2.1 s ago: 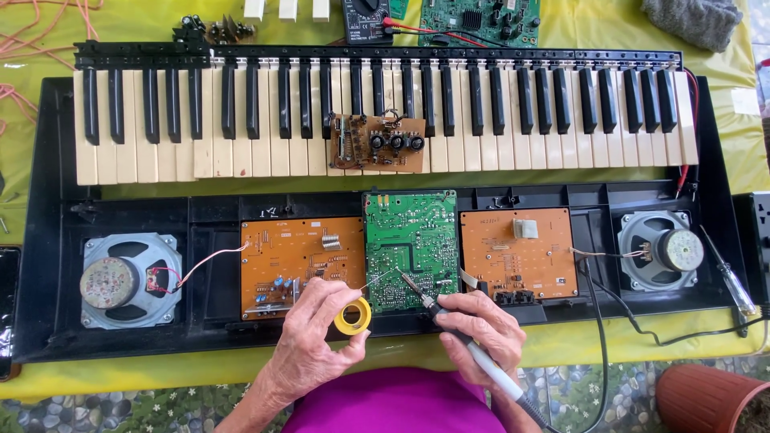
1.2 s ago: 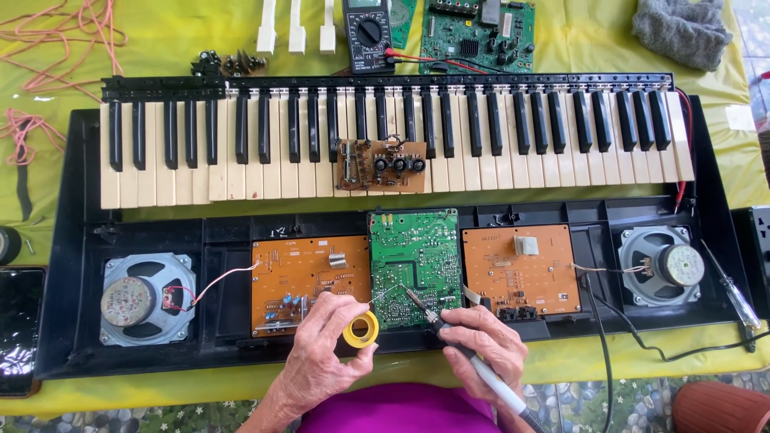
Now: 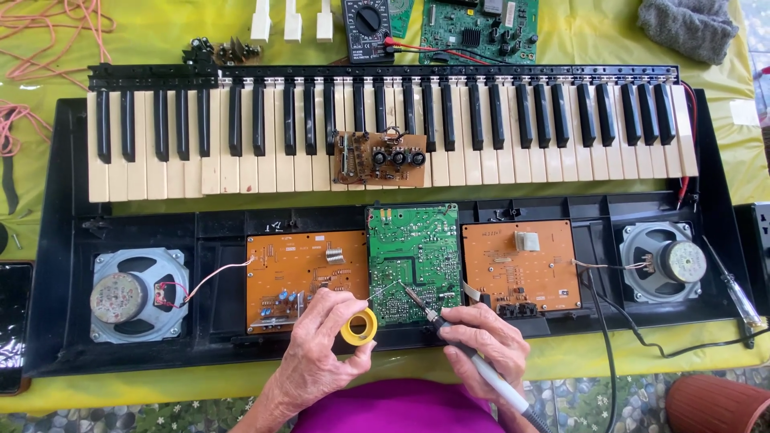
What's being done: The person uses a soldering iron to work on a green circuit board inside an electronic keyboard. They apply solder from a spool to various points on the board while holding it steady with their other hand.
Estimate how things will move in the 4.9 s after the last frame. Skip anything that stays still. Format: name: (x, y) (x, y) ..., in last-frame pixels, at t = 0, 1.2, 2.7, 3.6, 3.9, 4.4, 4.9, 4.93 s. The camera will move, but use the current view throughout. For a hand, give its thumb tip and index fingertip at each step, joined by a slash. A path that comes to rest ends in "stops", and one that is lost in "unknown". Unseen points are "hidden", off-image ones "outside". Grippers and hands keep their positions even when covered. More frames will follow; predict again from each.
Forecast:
yellow solder spool: (357, 326) (358, 323) (358, 323) (360, 319) (360, 317) (359, 316) (364, 310) (364, 310)
left hand: (365, 333)/(366, 303) (365, 331)/(365, 300) (366, 330)/(366, 300) (368, 327)/(364, 296) (370, 325)/(365, 295) (371, 323)/(366, 295) stops
right hand: (448, 347)/(444, 332) (445, 344)/(443, 329) (445, 339)/(443, 325) (440, 336)/(440, 322) (440, 334)/(439, 322) stops

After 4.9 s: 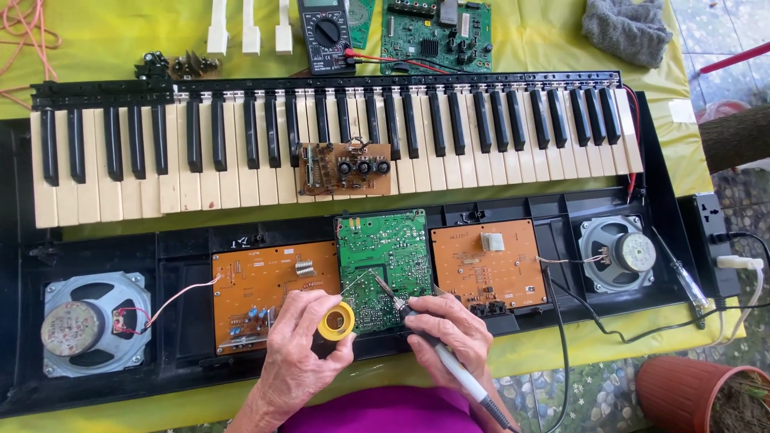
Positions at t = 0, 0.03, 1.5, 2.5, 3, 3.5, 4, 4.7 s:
soldering iron with light gray handle: (440, 349) (440, 349) (440, 351) (439, 349) (443, 351) (445, 351) (445, 350) (458, 353)
left hand: (346, 329)/(338, 300) (346, 329)/(338, 300) (349, 330)/(339, 303) (348, 329)/(339, 302) (347, 329)/(340, 301) (347, 329)/(341, 301) (348, 329)/(341, 301) (359, 327)/(353, 297)
right hand: (410, 336)/(408, 321) (411, 337)/(409, 321) (411, 339)/(409, 323) (411, 339)/(409, 322) (415, 339)/(411, 324) (417, 337)/(415, 323) (417, 338)/(415, 322) (431, 338)/(427, 323)

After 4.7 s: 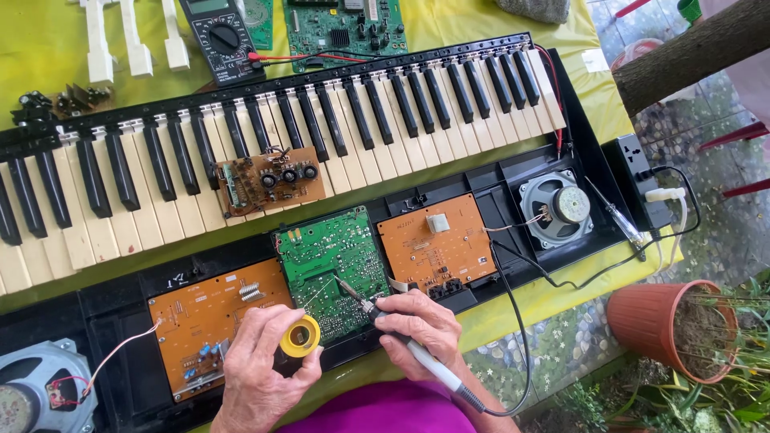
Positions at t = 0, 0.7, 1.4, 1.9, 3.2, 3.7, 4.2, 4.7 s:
yellow solder spool: (300, 337) (300, 335) (304, 328) (306, 316) (307, 315) (306, 315) (305, 317) (305, 322)
soldering iron with light gray handle: (411, 345) (423, 336) (416, 337) (407, 327) (400, 328) stops
left hand: (314, 341)/(300, 313) (315, 339)/(300, 313) (319, 332)/(303, 305) (316, 320)/(304, 293) (313, 320)/(305, 294) (314, 318)/(304, 294) (314, 320)/(302, 295) (311, 325)/(304, 301)
right hand: (383, 337)/(377, 322) (396, 328)/(393, 313) (388, 326)/(386, 310) (378, 317)/(377, 303) (373, 321)/(372, 303) stops

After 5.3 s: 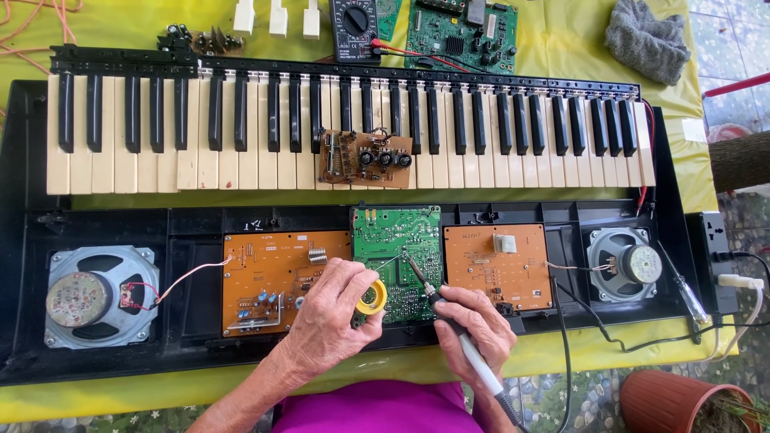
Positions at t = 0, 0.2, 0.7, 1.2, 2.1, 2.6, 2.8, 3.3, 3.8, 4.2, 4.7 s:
soldering iron with light gray handle: (463, 337) (463, 337) (465, 341) (463, 340) (464, 344) (465, 344) (466, 345) (465, 345) (465, 346) (465, 347) (471, 354)
right hand: (438, 323)/(439, 305) (438, 323)/(439, 305) (440, 325)/(441, 309) (440, 325)/(440, 309) (440, 330)/(441, 312) (439, 329)/(441, 312) (440, 330)/(441, 313) (440, 332)/(441, 316) (440, 332)/(441, 317) (440, 332)/(441, 317) (445, 339)/(446, 323)

